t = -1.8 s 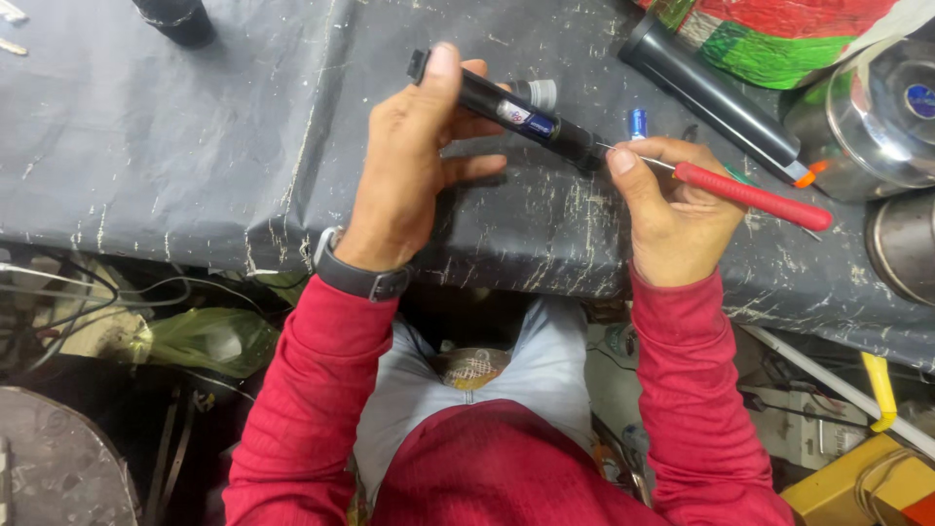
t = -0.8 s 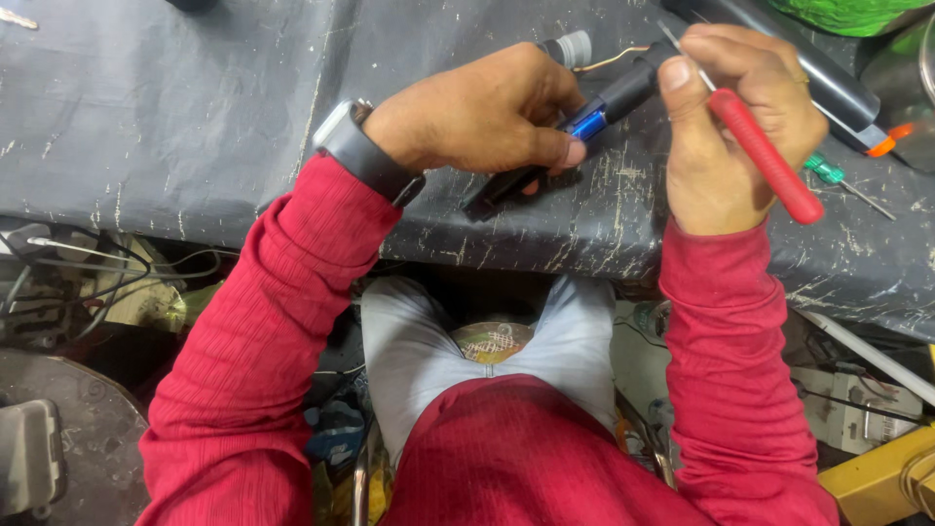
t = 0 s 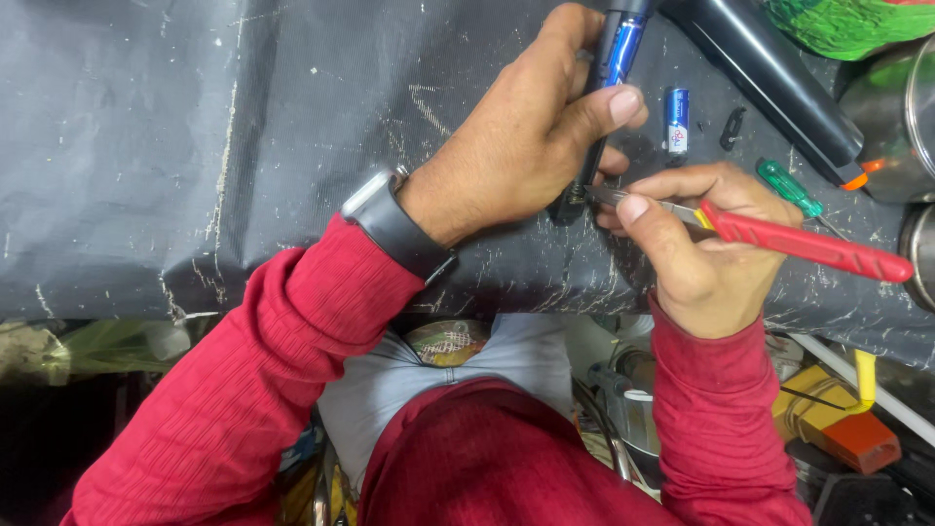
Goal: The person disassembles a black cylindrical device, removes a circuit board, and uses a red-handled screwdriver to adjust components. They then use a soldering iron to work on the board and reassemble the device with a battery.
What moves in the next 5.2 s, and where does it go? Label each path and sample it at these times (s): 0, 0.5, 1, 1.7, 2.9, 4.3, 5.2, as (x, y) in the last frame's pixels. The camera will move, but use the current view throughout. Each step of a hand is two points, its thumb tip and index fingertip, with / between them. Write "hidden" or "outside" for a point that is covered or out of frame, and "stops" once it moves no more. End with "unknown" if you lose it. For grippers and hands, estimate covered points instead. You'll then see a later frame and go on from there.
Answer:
black microphone body with circuit board: (602, 91) (619, 86) (633, 84) (641, 93) (635, 97) (648, 73) (613, 84)
red-handled scalpel: (752, 234) (741, 224) (746, 250) (730, 275) (730, 259) (826, 127) hidden
blue AA battery: (676, 120) (676, 120) (676, 120) (676, 120) (676, 120) (676, 120) (773, 109)
left hand: (634, 95)/(621, 41) (637, 101)/(620, 12) (643, 118)/(630, 26) (646, 127)/(643, 32) (649, 121)/(644, 10) (664, 158)/(676, 22) (644, 68)/(629, 48)
right hand: (638, 198)/(642, 195) (624, 196)/(618, 196) (622, 211)/(622, 203) (609, 232)/(614, 221) (621, 226)/(624, 220) (758, 147)/(848, 125) (770, 129)/(816, 40)

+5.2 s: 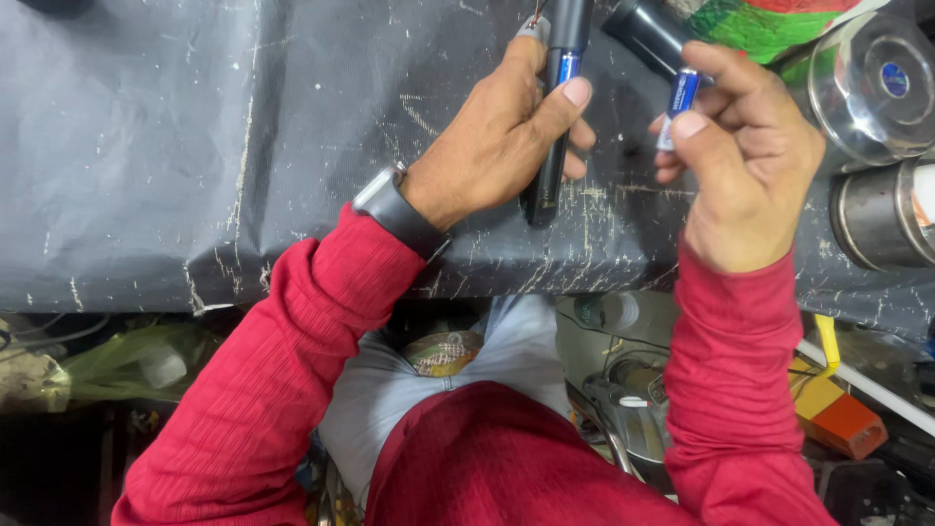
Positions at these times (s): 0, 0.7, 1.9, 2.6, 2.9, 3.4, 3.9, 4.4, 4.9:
black microphone body with circuit board: (561, 102) (554, 84) (583, 75) (576, 160) (560, 174) (554, 177) (555, 168) (560, 176) (567, 173)
blue AA battery: (678, 110) (548, 170) hidden hidden hidden hidden hidden hidden hidden
left hand: (580, 86)/(571, 76) (576, 84)/(555, 86) (584, 145)/(593, 85) (537, 219)/(557, 158) (523, 220)/(545, 169) (518, 224)/(543, 166) (512, 219)/(532, 169) (512, 221)/(542, 172) (521, 221)/(551, 168)
right hand: (679, 125)/(700, 60) (542, 192)/(556, 136) (568, 182)/(559, 162) (578, 199)/(570, 145) (562, 216)/(557, 174) (551, 216)/(553, 178) (553, 201)/(581, 167) (569, 193)/(594, 175) (574, 198)/(597, 183)

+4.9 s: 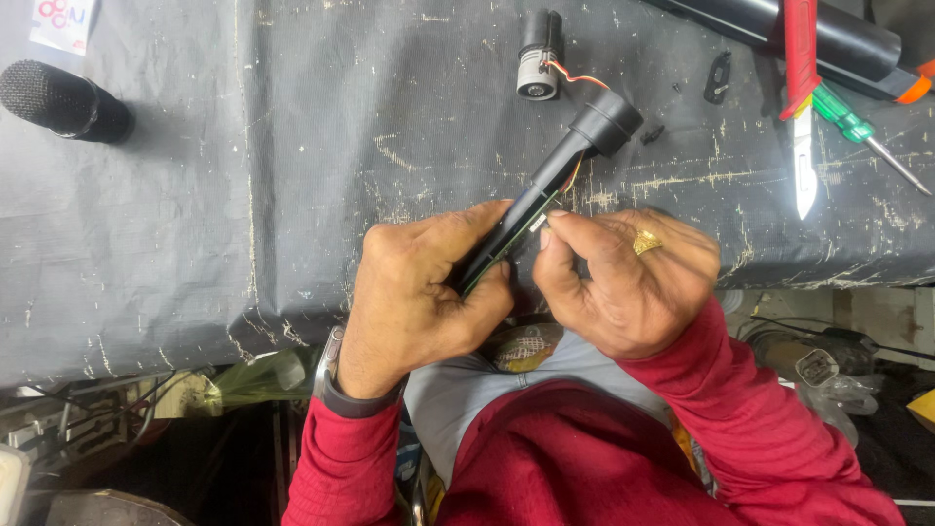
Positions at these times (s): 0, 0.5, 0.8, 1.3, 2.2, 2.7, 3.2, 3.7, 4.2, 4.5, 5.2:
right hand: (555, 226)/(567, 213) (551, 220)/(571, 213) (549, 222)/(571, 212) (547, 225)/(571, 212) (546, 225)/(568, 221) (542, 225)/(566, 224) (552, 221)/(580, 221) (556, 205)/(583, 219) (554, 211)/(579, 216) (548, 214)/(568, 213) (545, 217)/(568, 218)

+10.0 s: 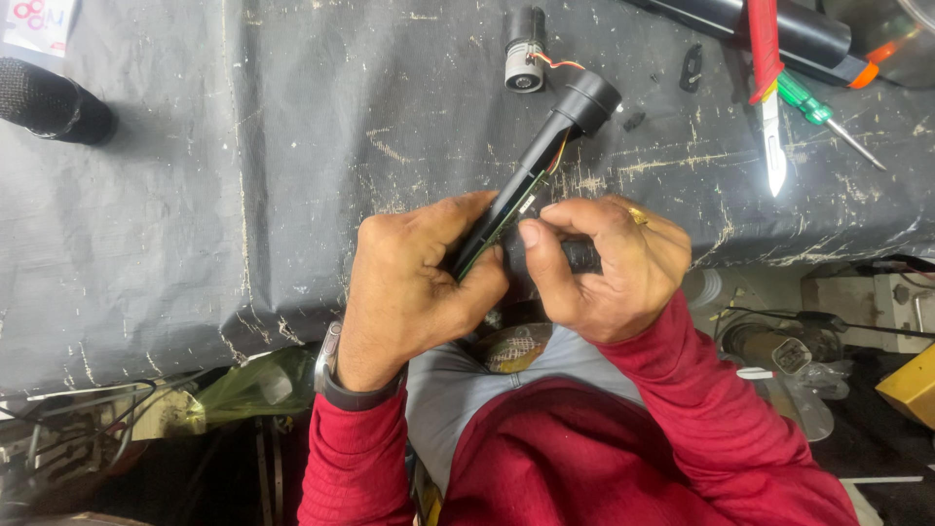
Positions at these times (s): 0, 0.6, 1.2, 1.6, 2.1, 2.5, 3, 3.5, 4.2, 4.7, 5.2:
black microphone body with circuit board: (522, 181) (512, 205) (513, 200) (516, 199) (515, 192) (507, 191) (507, 207) (506, 213) (510, 205) (513, 205) (510, 215)
grey and black microphone capsule: (524, 50) (524, 50) (513, 48) (515, 23) (526, 11) (543, 38) stops
left hand: (488, 246)/(493, 197) (483, 265)/(493, 210) (475, 261)/(485, 206) (478, 261)/(490, 207) (476, 260)/(491, 209) (472, 259)/(485, 215) (475, 267)/(489, 223) (477, 270)/(484, 230) (474, 265)/(484, 224) (476, 267)/(485, 225) (480, 271)/(492, 221)
right hand: (533, 215)/(559, 208) outside (494, 73)/(525, 13) (515, 69)/(521, 6) (514, 56)/(545, 11) unknown

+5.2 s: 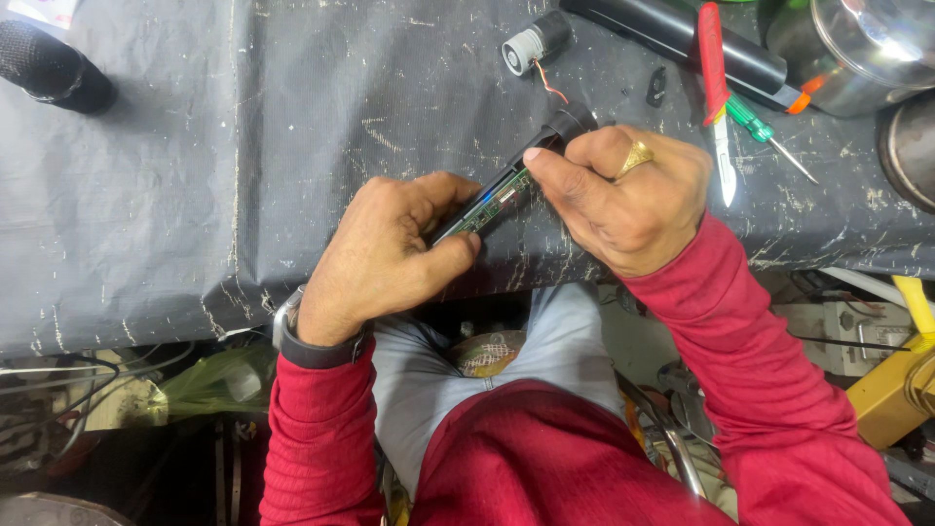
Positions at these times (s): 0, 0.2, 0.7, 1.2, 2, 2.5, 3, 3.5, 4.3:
black microphone body with circuit board: (497, 194) (497, 193) (498, 178) (487, 166) (455, 156) (417, 162) (380, 147) (443, 169) (461, 170)
round yellow tin of soldering flux: hidden hidden hidden hidden hidden hidden hidden (578, 292) (662, 165)
left hand: (467, 242)/(480, 201) (466, 240)/(477, 202) (464, 230)/(476, 203) (474, 195)/(460, 185) (445, 188)/(423, 138) (397, 211)/(366, 152) (390, 193)/(369, 163) (431, 204)/(397, 140) (447, 210)/(426, 157)
right hand: (546, 167)/(531, 150) (544, 166)/(532, 154) (594, 143)/(609, 143) (577, 167)/(588, 168) (873, 301)/(808, 281) (871, 277)/(850, 268) (595, 265)/(615, 245) (591, 332)/(588, 288) (761, 290)/(763, 267)

